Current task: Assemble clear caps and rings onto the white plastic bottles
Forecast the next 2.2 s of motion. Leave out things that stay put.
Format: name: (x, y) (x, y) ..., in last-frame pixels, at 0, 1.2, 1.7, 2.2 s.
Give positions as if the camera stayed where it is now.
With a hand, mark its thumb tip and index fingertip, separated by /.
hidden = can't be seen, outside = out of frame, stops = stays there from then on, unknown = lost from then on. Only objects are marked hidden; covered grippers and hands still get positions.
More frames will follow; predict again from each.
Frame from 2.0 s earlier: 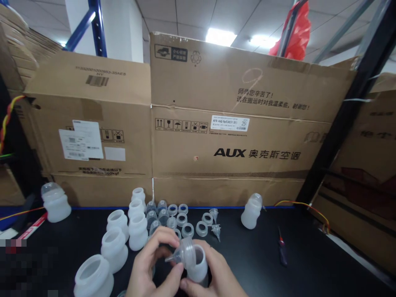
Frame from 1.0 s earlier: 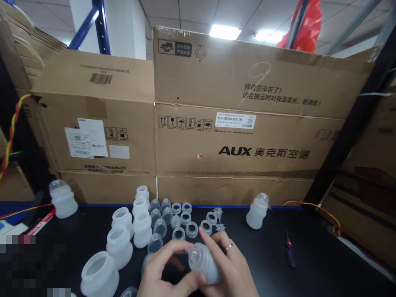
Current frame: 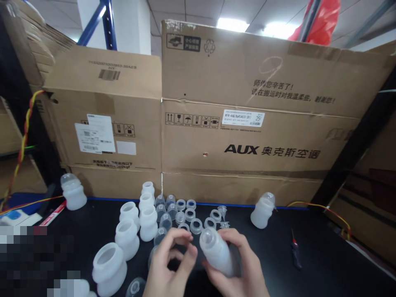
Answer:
white plastic bottle: (220, 256) (219, 272) (231, 250) (228, 251)
clear ring with spout: (209, 240) (205, 253) (221, 216) (212, 220)
clear dome cap: (153, 257) (153, 257) (175, 261) (193, 265)
left hand: (196, 247)/(190, 240) (201, 273)/(200, 252) unknown
right hand: (208, 260)/(217, 241) (227, 250)/(205, 267) (231, 220)/(215, 226) (220, 232)/(215, 233)

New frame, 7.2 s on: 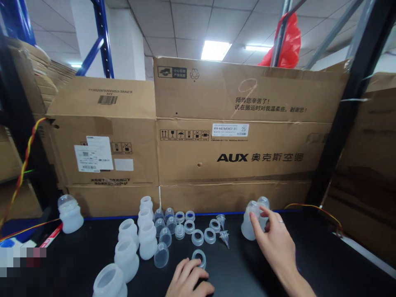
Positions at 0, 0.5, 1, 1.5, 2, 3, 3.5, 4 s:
clear screw ring: hidden hidden hidden (204, 277) (204, 274) (203, 270) (202, 267) (201, 264)
clear pointed spout: (224, 238) (224, 238) (216, 237) (202, 260) (199, 268) (220, 245) (211, 250) (204, 263)
right hand: (253, 213)/(258, 209) (233, 228)/(237, 235) (221, 242)/(218, 246) (208, 265)/(208, 274) (209, 276)/(211, 284) (214, 252)/(222, 251) (214, 248)/(211, 254) (213, 254)/(194, 275)

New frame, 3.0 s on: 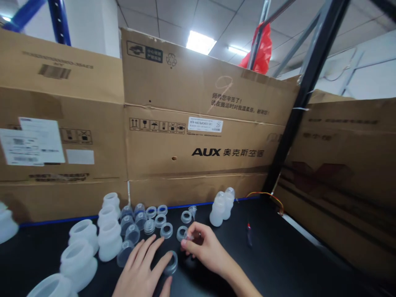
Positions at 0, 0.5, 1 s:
clear pointed spout: (187, 237) (178, 243) (168, 257)
right hand: (180, 244)/(190, 242) (180, 241)/(179, 247) (178, 246)/(158, 270)

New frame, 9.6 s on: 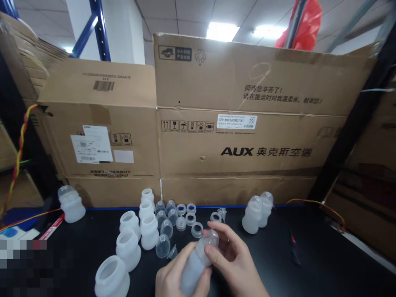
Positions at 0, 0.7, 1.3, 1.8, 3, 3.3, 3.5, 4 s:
white plastic bottle: (194, 269) (276, 224) (280, 224) stops
clear dome cap: (211, 240) (282, 208) (285, 210) stops
clear screw ring: hidden (215, 236) (215, 236) (215, 236) (212, 243) (212, 244) (214, 246) (207, 255)
clear pointed spout: (173, 252) hidden hidden hidden (196, 270) (199, 266) (199, 253) (199, 256)
left hand: (203, 268)/(198, 246) (190, 274)/(201, 271) (175, 287)/(197, 256) (166, 267)/(188, 245) (185, 284)/(198, 268) (191, 274)/(202, 260) (199, 262)/(195, 245) (204, 267)/(199, 248)
right hand: (207, 248)/(209, 229) (279, 205)/(283, 199) (232, 231)/(226, 220) (217, 244)/(215, 231) (217, 253)/(211, 229) (215, 252)/(208, 233) (213, 254)/(210, 238) (208, 268)/(207, 246)

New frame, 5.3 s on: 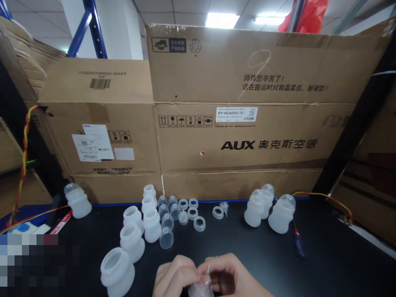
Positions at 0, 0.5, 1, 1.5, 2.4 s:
clear screw ring: (201, 290) (202, 291) (197, 269) (208, 261) (210, 255)
clear pointed spout: (206, 276) (204, 281) (197, 252) (202, 247) (203, 253)
right hand: outside/(201, 276) outside/(195, 288) (209, 296)/(199, 259) (209, 259)/(201, 260) (200, 274)/(198, 241)

